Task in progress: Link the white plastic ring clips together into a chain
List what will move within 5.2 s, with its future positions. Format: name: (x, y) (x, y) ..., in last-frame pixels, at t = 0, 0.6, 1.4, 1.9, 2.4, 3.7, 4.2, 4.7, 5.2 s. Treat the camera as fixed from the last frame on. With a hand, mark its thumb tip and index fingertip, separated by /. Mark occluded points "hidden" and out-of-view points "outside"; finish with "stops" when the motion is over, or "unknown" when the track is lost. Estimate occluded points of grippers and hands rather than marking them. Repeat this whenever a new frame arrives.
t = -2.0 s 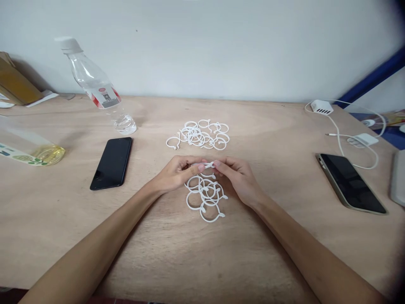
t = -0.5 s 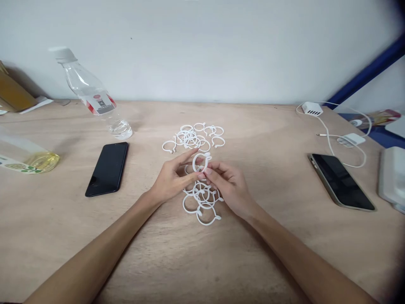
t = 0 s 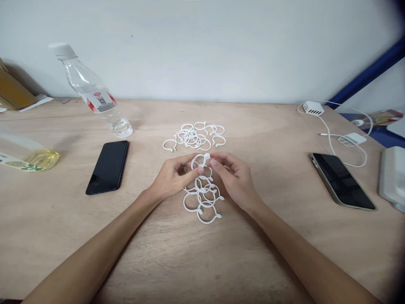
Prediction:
white plastic ring clip: (218, 140) (218, 140) (217, 140) (220, 157) (197, 164) stops
left hand: (203, 170)/(204, 154) (204, 166)/(211, 160) (202, 165)/(205, 161) (207, 184)/(207, 165) (204, 174)/(203, 153) (203, 170)/(204, 166) (203, 166)/(205, 167) (203, 164)/(210, 168) (203, 166)/(205, 162)
right hand: (209, 162)/(205, 158) (208, 157)/(204, 162) (220, 147)/(218, 141) (219, 151)/(218, 152) (210, 156)/(207, 164) (208, 159)/(203, 169) (207, 159)/(205, 170) (207, 158)/(207, 169) (209, 151)/(207, 148)

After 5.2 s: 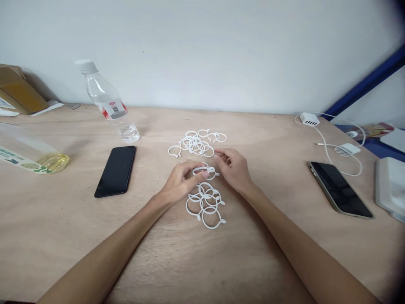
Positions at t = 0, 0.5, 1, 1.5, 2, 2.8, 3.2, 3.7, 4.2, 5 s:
white plastic ring clip: (208, 151) (212, 153) (200, 165) (204, 169) (205, 170) (204, 171) hidden hidden hidden hidden
white plastic ring clip: hidden hidden hidden hidden hidden hidden (207, 149) (216, 159) (224, 161) (220, 157)
left hand: (210, 173)/(210, 169) (213, 184)/(214, 173) (209, 174)/(203, 153) (211, 173)/(214, 173) (212, 176)/(210, 180) (212, 178)/(212, 176) (214, 188)/(214, 166) (212, 178)/(213, 160) (215, 175)/(214, 161) (194, 158)/(198, 155)
right hand: (214, 158)/(211, 155) (212, 158)/(211, 160) (206, 162)/(208, 174) (215, 159)/(213, 171) (213, 160)/(214, 173) (208, 153)/(205, 150) (217, 150)/(216, 151) (219, 152)/(221, 155) (223, 152)/(224, 156) (226, 151)/(226, 145)

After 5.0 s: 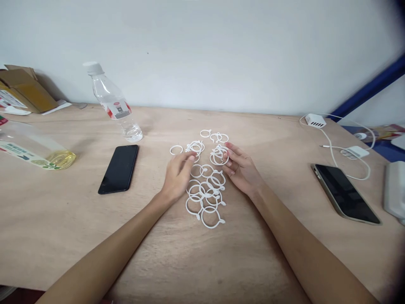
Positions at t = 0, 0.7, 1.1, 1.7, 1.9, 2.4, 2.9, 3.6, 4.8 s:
white plastic ring clip: (190, 157) (197, 166) (199, 168) (199, 168) (194, 162) (186, 163) hidden hidden hidden
white plastic ring clip: (220, 157) (217, 155) (217, 155) (217, 155) (217, 155) (217, 155) (218, 159) (220, 159) (230, 152)
left hand: (194, 157)/(199, 155) (204, 166)/(205, 157) (207, 170)/(204, 156) (206, 170)/(205, 159) (200, 166)/(202, 158) (186, 158)/(195, 158) (186, 154)/(192, 167) (191, 158)/(194, 160) (214, 154)/(217, 158)
right hand: (226, 152)/(226, 145) (205, 170)/(207, 167) (207, 160)/(207, 168) (207, 160)/(208, 171) (221, 154)/(216, 160) (223, 165)/(216, 160) (222, 165)/(217, 167) (226, 163)/(225, 157) (224, 162)/(228, 155)

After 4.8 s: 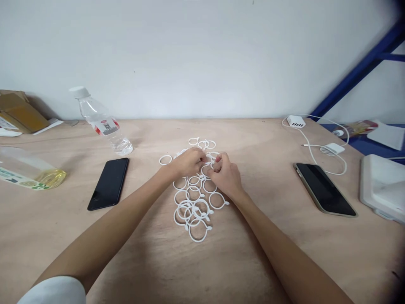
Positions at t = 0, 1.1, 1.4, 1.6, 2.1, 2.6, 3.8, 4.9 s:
white plastic ring clip: (208, 160) (196, 169) (196, 170) (196, 171) (190, 171) (193, 173) hidden hidden
white plastic ring clip: hidden (200, 160) (200, 160) (200, 160) (200, 160) (200, 160) (194, 170) (194, 174)
left hand: (200, 162)/(205, 165) (197, 169)/(202, 177) (201, 168)/(204, 170) (206, 172)/(205, 168) (200, 172)/(205, 168) (200, 174)/(203, 170) (193, 166)/(192, 170) (197, 169)/(191, 183)
right hand: (211, 169)/(215, 161) (208, 166)/(200, 162) (205, 166)/(202, 169) (205, 166)/(203, 169) (202, 165)/(201, 171) (211, 160)/(209, 163) (201, 170)/(200, 171) (198, 168)/(206, 179)

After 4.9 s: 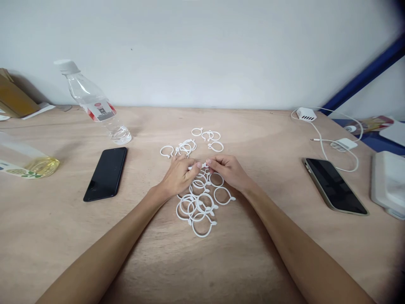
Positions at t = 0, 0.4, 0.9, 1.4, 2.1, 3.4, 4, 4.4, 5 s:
white plastic ring clip: (216, 146) (215, 147) (213, 152) (199, 155) (197, 159) (208, 161) (210, 160) (210, 160) hidden
white plastic ring clip: (167, 150) (167, 150) (167, 150) (167, 150) (167, 150) (166, 151) (171, 150) (182, 153) (187, 167)
left hand: (202, 161)/(194, 176) (200, 161)/(190, 175) (201, 166)/(198, 175) (203, 165)/(201, 151) (198, 158)/(194, 168) (162, 151)/(169, 149) (175, 155)/(175, 154) (187, 161)/(187, 150) (188, 165)/(192, 167)
right hand: (204, 160)/(211, 172) (215, 152)/(212, 156) (214, 155)/(213, 155) (200, 158)/(203, 163) (208, 151)/(205, 159) (217, 154)/(214, 158) (219, 155)/(216, 153) (216, 154)/(214, 153) (193, 162)/(191, 165)

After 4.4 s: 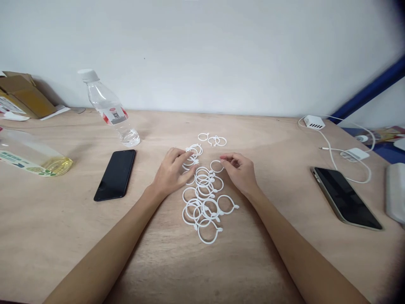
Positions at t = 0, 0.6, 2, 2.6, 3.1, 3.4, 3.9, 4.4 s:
white plastic ring clip: (189, 158) (193, 172) hidden hidden hidden hidden hidden hidden
white plastic ring clip: hidden hidden (187, 159) (189, 162) (195, 162) (194, 159) (197, 168) (197, 168)
white plastic ring clip: hidden hidden hidden (199, 153) (206, 159) stops
left hand: (195, 166)/(194, 155) (195, 170)/(199, 172) (193, 164)/(188, 161) (194, 166)/(190, 168) (194, 167)/(193, 168) (195, 165)/(197, 165) (202, 169)/(203, 166) (199, 164)/(194, 175)
right hand: (223, 160)/(220, 158) (201, 167)/(198, 170) (207, 173)/(202, 177) (210, 169)/(204, 166) (206, 167)/(200, 167) (211, 161)/(207, 158) (206, 163)/(201, 165) (207, 162)/(209, 177)

